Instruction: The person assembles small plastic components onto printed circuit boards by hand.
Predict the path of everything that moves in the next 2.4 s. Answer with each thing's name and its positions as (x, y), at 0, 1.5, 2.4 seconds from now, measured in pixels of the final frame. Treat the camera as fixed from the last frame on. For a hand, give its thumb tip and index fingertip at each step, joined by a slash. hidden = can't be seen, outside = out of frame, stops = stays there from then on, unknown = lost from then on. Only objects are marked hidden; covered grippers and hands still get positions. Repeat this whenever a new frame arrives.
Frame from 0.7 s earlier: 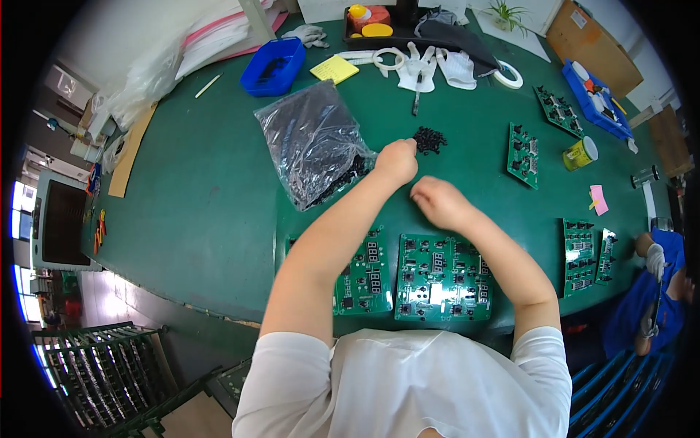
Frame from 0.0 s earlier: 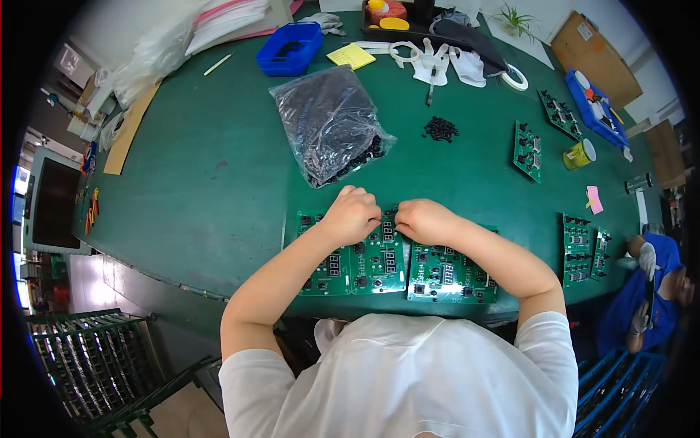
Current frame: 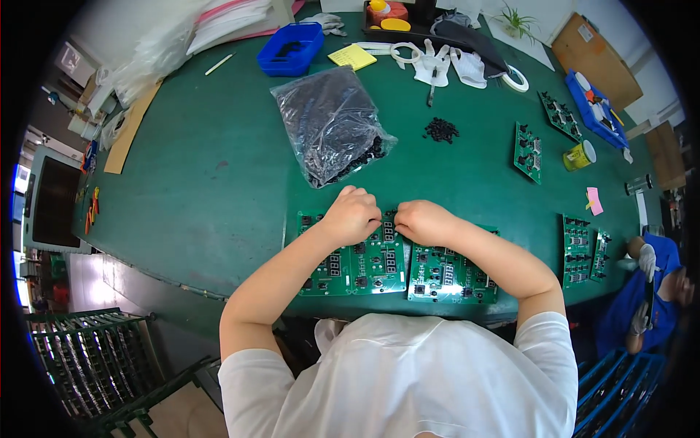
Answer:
small black plastic cap: hidden (427, 129) (376, 240)
left hand: (374, 224)/(374, 220) (422, 142)/(419, 138) (370, 246)/(372, 239)

